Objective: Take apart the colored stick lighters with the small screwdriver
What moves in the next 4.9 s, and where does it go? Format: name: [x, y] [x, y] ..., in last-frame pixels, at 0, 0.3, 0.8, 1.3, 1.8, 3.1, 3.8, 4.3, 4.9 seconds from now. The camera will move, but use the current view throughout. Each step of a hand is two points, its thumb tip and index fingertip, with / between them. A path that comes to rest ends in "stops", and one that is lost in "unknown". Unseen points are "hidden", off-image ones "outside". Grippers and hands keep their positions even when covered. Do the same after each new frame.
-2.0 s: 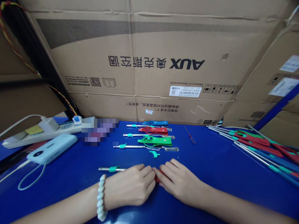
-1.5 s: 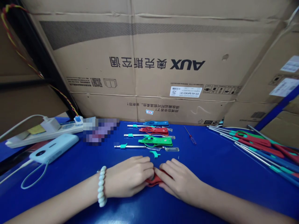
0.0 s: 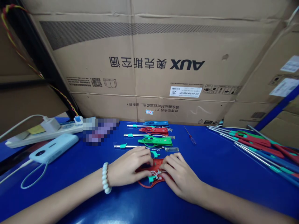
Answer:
red lighter casing half (inner face up): [156, 178] [157, 177] [156, 172] [158, 171] [158, 171] [156, 172] [156, 171] [156, 172] [162, 171]
teal plastic trigger: [152, 178] [150, 176] [150, 172] [137, 178] [139, 182] stops
left hand: [153, 174]/[152, 168] [151, 177]/[154, 176] [149, 168]/[151, 172] [150, 185]/[152, 182] [151, 176]/[153, 170] [149, 165]/[148, 169] [154, 176]/[150, 183] [152, 176]/[148, 183] [162, 174]/[157, 180]
right hand: [163, 173]/[160, 173] [163, 170]/[163, 172] [164, 167]/[162, 167] [165, 167]/[163, 167] [167, 169]/[163, 167] [163, 174]/[162, 173] [162, 177]/[160, 174] [167, 171]/[163, 168] [166, 175]/[162, 171]

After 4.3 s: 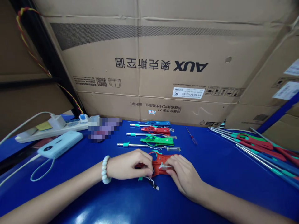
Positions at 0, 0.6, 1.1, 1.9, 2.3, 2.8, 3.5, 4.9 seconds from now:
red lighter casing half (outer face up): [160, 159] [160, 159] [160, 159] [160, 159] [160, 159] [160, 159] [160, 159] [173, 166]
red lighter casing half (inner face up): [159, 170] [165, 169] [165, 169] [165, 169] [165, 169] [165, 169] [165, 169] [168, 175]
metal lighter tube with teal collar and wires: hidden [114, 169] [117, 169] [118, 170] [102, 169] stops
clear plastic fuel tank: [164, 167] [166, 170] [169, 171] [168, 175] [180, 155] [182, 141] [181, 139] [180, 155]
left hand: [155, 174]/[151, 180] [165, 172]/[160, 177] [167, 173]/[163, 181] [165, 177]/[160, 186] [166, 161]/[165, 171] [170, 158]/[169, 159] [168, 160]/[168, 161] [162, 167]/[169, 168]
right hand: [169, 169]/[165, 167] [168, 173]/[164, 169] [171, 174]/[168, 174] [170, 178]/[167, 175] [179, 158]/[176, 157] [181, 143]/[179, 145] [182, 141]/[180, 144] [183, 154]/[182, 158]

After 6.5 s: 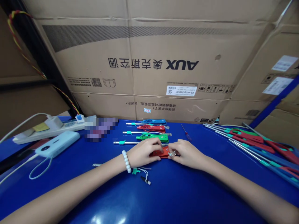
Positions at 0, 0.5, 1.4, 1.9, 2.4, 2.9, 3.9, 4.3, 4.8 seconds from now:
red lighter casing half (outer face up): [162, 152] [164, 149] [156, 149] [154, 149] stops
red lighter casing half (inner face up): [162, 156] [164, 154] [155, 154] stops
metal lighter tube with teal collar and wires: [97, 165] [97, 165] [123, 165] [135, 159] [136, 156] [132, 157] [109, 157] [129, 158] [129, 158]
teal plastic trigger: [135, 171] [135, 171] [135, 171] [135, 171] [135, 171] [135, 171] [146, 167] stops
left hand: [161, 159]/[163, 154] [159, 156]/[161, 153] [125, 166]/[125, 167] [135, 158]/[136, 161] [134, 154]/[136, 158] [130, 156]/[137, 159] [139, 161]/[148, 159] [137, 160]/[147, 157] [121, 132]/[123, 125]
right hand: [171, 154]/[173, 156] [171, 150]/[174, 152] [164, 169]/[165, 166] [167, 151]/[168, 154] [165, 161]/[157, 152] [165, 161]/[159, 146] [170, 153]/[166, 152] [169, 154]/[163, 153] [170, 150]/[166, 143]

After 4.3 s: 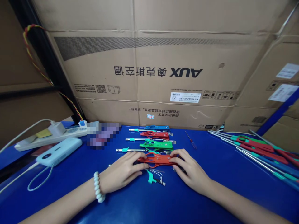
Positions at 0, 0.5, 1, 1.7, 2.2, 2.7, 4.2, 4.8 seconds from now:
left hand: [141, 170]/[152, 167] [125, 139]/[126, 132] [123, 135]/[125, 131] [126, 133]/[128, 125] [128, 134]/[130, 129] stops
right hand: [175, 164]/[169, 163] [176, 160]/[171, 152] [177, 159]/[173, 150] [186, 138]/[182, 140] [181, 143]/[178, 143] [184, 141]/[182, 140] stops

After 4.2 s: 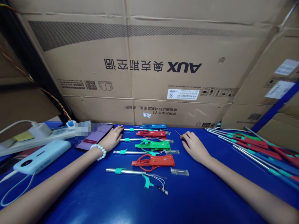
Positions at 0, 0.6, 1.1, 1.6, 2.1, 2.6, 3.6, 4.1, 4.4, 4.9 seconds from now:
right hand: [183, 140]/[181, 141] [183, 141]/[181, 141] [183, 141]/[180, 140] [183, 141]/[180, 141] [183, 141]/[180, 140] [183, 141]/[180, 140] [183, 141]/[180, 141] [184, 141]/[181, 141] [184, 140]/[181, 138] [166, 162]/[164, 157]

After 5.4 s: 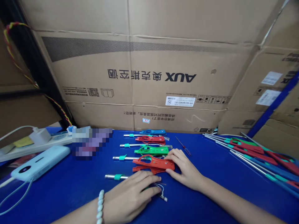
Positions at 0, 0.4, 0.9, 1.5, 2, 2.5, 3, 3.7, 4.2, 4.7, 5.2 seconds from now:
red lighter casing half (outer face up): [155, 163] [157, 157] [155, 169] [155, 170] [163, 168] stops
red lighter casing half (inner face up): [153, 170] [156, 169] [162, 187] [160, 184] [161, 183] [164, 185] stops
metal lighter tube with teal collar and wires: [122, 178] [122, 178] [118, 180] [104, 191] [141, 200] stops
teal plastic trigger: [148, 189] [148, 189] [148, 194] [149, 199] stops
clear plastic fuel tank: [177, 181] [177, 181] [177, 181] [177, 181] [181, 188] [190, 193] [194, 195] [195, 194] [196, 195] [194, 169] [187, 177]
left hand: [149, 197]/[164, 192] [151, 201]/[163, 181] [151, 205]/[163, 194] [154, 209]/[163, 191] [154, 193]/[161, 181] [158, 171]/[161, 173] [166, 166]/[163, 167] [167, 165]/[165, 167] [165, 165]/[163, 168] [169, 168]/[167, 173] [166, 174]/[168, 179]
right hand: [167, 168]/[164, 162] [170, 163]/[166, 157] [168, 172]/[164, 165] [169, 165]/[167, 166] [180, 175]/[179, 179] [186, 197]/[187, 188] [188, 199]/[188, 187] [187, 198]/[188, 188] [186, 198]/[188, 188] [172, 166]/[174, 163] [168, 176]/[173, 180]

